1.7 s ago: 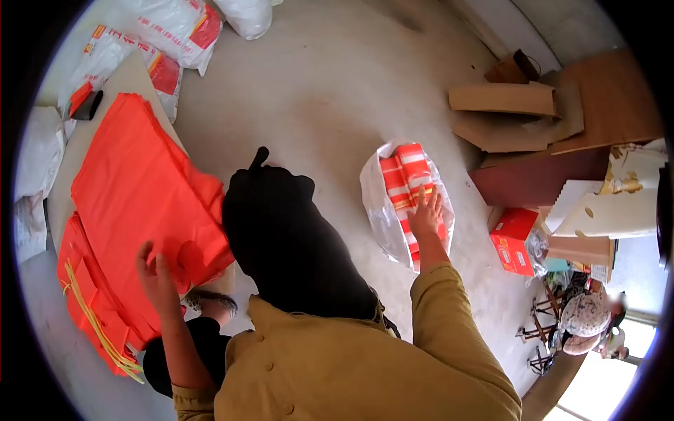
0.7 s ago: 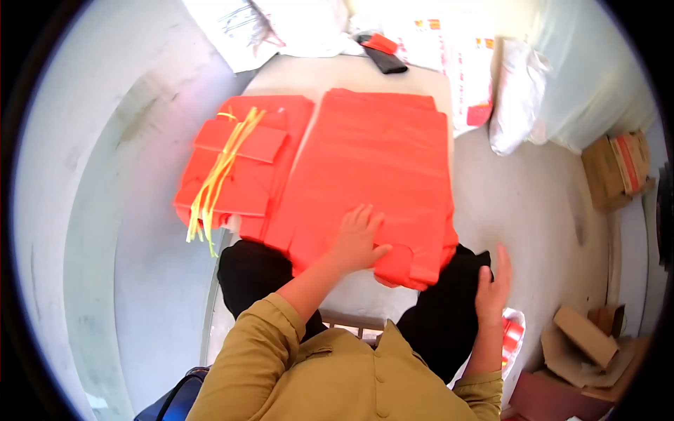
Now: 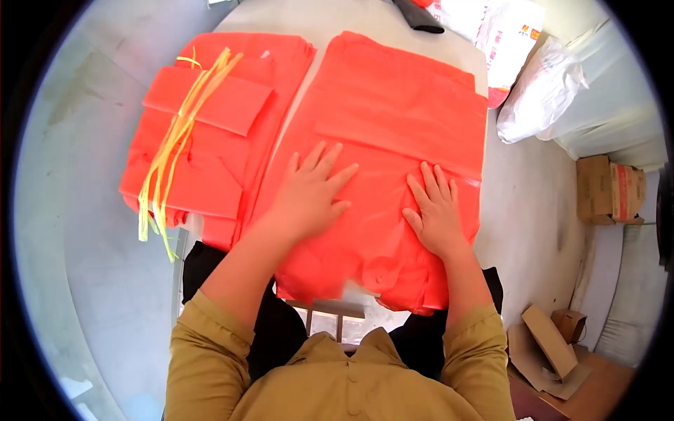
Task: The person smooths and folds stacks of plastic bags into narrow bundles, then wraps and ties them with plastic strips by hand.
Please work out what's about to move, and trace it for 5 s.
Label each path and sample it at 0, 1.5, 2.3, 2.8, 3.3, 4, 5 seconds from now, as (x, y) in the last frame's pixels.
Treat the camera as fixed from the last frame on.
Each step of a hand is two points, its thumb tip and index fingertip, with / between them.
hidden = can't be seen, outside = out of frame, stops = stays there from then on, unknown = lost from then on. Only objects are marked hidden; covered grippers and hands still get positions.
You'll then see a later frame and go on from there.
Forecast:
left hand: (343, 202)/(351, 163) (350, 258)/(381, 211) (368, 262)/(381, 249) (337, 193)/(343, 179) (295, 183)/(293, 169) (305, 271)/(303, 216) (356, 242)/(368, 223)
right hand: (406, 211)/(411, 179) (399, 267)/(389, 255) (407, 266)/(406, 253) (397, 252)/(396, 243) (407, 240)/(403, 225) (392, 267)/(394, 264) (392, 283)/(391, 281)

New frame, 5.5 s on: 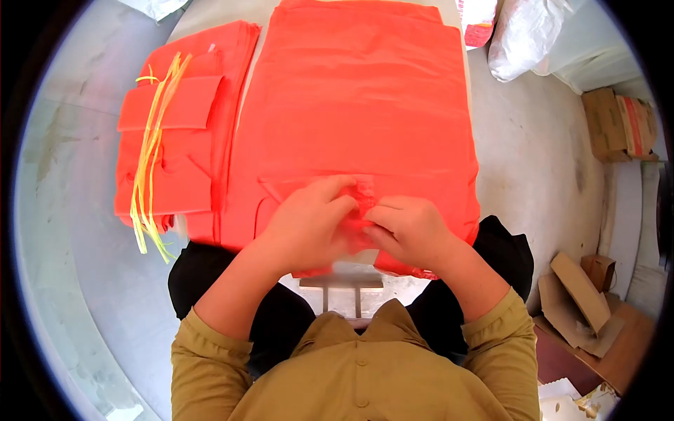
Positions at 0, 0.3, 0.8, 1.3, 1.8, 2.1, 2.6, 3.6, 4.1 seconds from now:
batch of red plastic bags: (363, 126) (373, 125) (386, 126) (397, 133) (383, 129) (375, 128) (370, 124) stops
left hand: (340, 223)/(352, 208) (347, 224)/(350, 217) (345, 210)/(357, 200) (346, 212)/(357, 202) (347, 230)/(346, 222) (350, 232)/(349, 223) (343, 234)/(346, 226) (349, 239)/(355, 225) (356, 224)/(354, 214)
right hand: (371, 229)/(377, 228) (397, 204)/(400, 198) (466, 191)/(467, 165) (463, 279)/(438, 258) (431, 210)/(412, 192) (428, 206)/(405, 186) (408, 194)/(398, 186) (373, 200)/(359, 160) (376, 192)/(368, 164)

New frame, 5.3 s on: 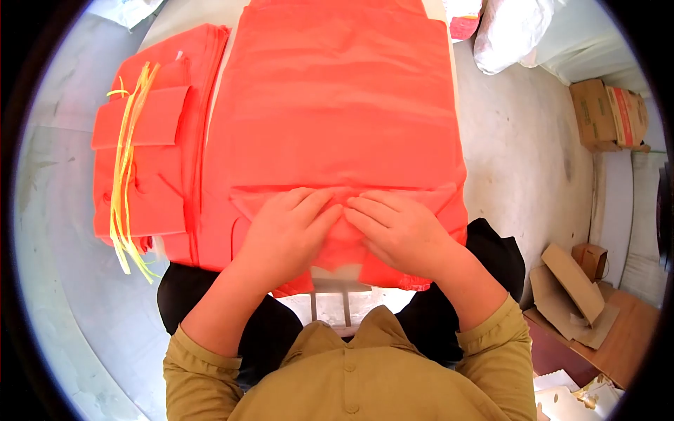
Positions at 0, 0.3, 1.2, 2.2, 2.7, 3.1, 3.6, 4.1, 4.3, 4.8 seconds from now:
batch of red plastic bags: (345, 126) (344, 124) (340, 122) (341, 111) (343, 110) (343, 112) (352, 116) (372, 107) (394, 132) (420, 160)
left hand: (317, 231)/(335, 205) (311, 228)/(332, 202) (257, 192)/(250, 183) (267, 169)/(252, 156) (314, 211)/(319, 163) (325, 210)/(329, 162) (334, 195)/(357, 161) (310, 183)/(344, 143) (304, 207)/(340, 173) (331, 242)/(372, 214)
right hand: (370, 229)/(352, 214) (374, 222)/(353, 205) (384, 173)/(391, 173) (356, 204)/(349, 167) (364, 203)/(355, 162) (407, 180)/(415, 143) (428, 178)/(426, 140) (477, 155)/(479, 115) (470, 138)/(483, 100) (559, 159)/(538, 145)

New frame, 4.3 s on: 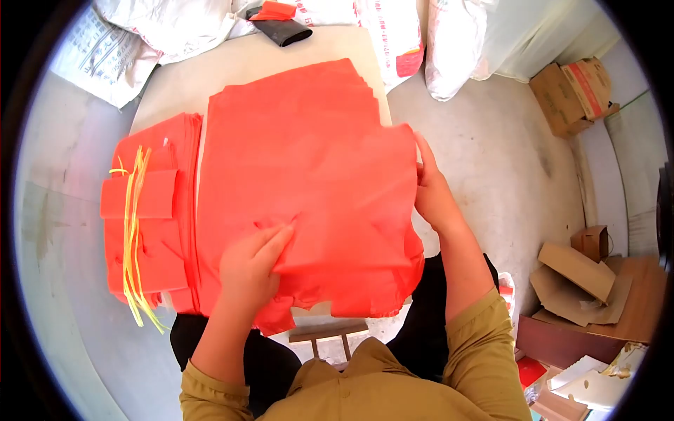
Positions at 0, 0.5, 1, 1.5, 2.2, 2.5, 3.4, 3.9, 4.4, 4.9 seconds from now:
batch of red plastic bags: (326, 189) (337, 209) (306, 204) (282, 208) (263, 196) (251, 186) (283, 182) (281, 180) (277, 170) (273, 178)
left hand: (269, 258)/(287, 230) (287, 280)/(306, 255) (326, 291)/(331, 296) (302, 280)/(316, 275) (301, 276)/(315, 272) (309, 270)/(322, 262) (219, 254)/(209, 236) (216, 253)/(209, 233) (212, 240)/(206, 222) (195, 234)/(184, 203)
right hand: (399, 175)/(407, 138) (469, 168)/(448, 164) (332, 90)/(306, 73) (331, 148)/(344, 117) (300, 120)/(295, 100) (286, 111)/(273, 84) (392, 232)/(391, 192) (390, 206)/(386, 184) (393, 186)/(388, 176) (394, 191)/(387, 178)

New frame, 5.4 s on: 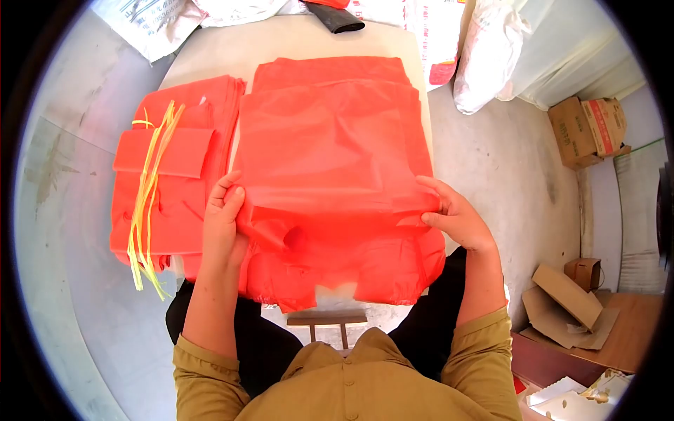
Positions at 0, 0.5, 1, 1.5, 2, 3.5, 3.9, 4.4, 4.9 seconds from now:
batch of red plastic bags: (335, 163) (337, 179) (338, 204) (343, 219) (341, 231) (342, 221) (341, 222) stops
left hand: (237, 190)/(238, 173) (241, 230)/(237, 186) (255, 278)/(238, 230) (257, 280)/(244, 242) (266, 323)/(246, 286) (329, 298)/(324, 273) (326, 316)/(342, 301) stops
right hand: (426, 214)/(417, 179) (447, 203)/(435, 173) (438, 252)/(429, 221) (428, 285)/(427, 250) (418, 321)/(423, 289) (355, 287)/(350, 272) (375, 303)/(358, 291) (379, 301)/(360, 287) (355, 314)/(352, 305)

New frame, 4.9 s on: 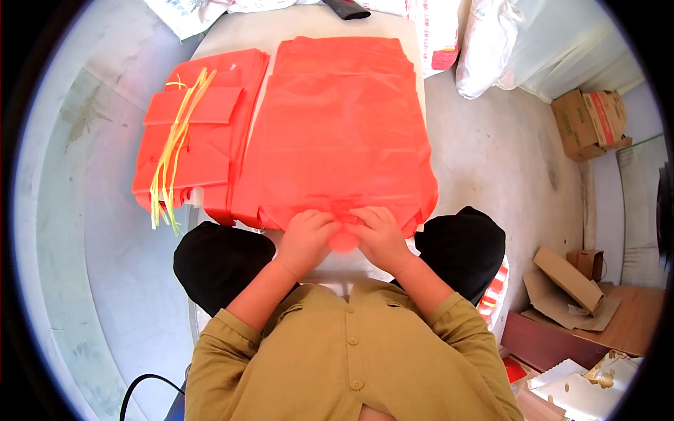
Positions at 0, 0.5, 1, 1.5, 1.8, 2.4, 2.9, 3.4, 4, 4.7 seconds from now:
batch of red plastic bags: (342, 153) (341, 150) (342, 149) (338, 131) (338, 127) (342, 124) (338, 123) (340, 122) (346, 119) (345, 102)
left hand: (331, 238)/(340, 222) (332, 226)/(333, 219) (330, 235)/(335, 214) (287, 198)/(284, 184) (281, 177)/(272, 173) (281, 166)/(272, 169) (281, 166)/(266, 168) (281, 164)/(266, 166) (287, 180)/(301, 155) (278, 141)/(278, 138)
right hand: (356, 237)/(353, 226) (353, 223)/(356, 218) (359, 228)/(347, 214) (364, 180)/(370, 183) (361, 159)/(371, 162) (384, 154)/(386, 146) (383, 150)/(392, 145) (397, 171)/(394, 151) (396, 175)/(375, 155) (412, 140)/(413, 135)

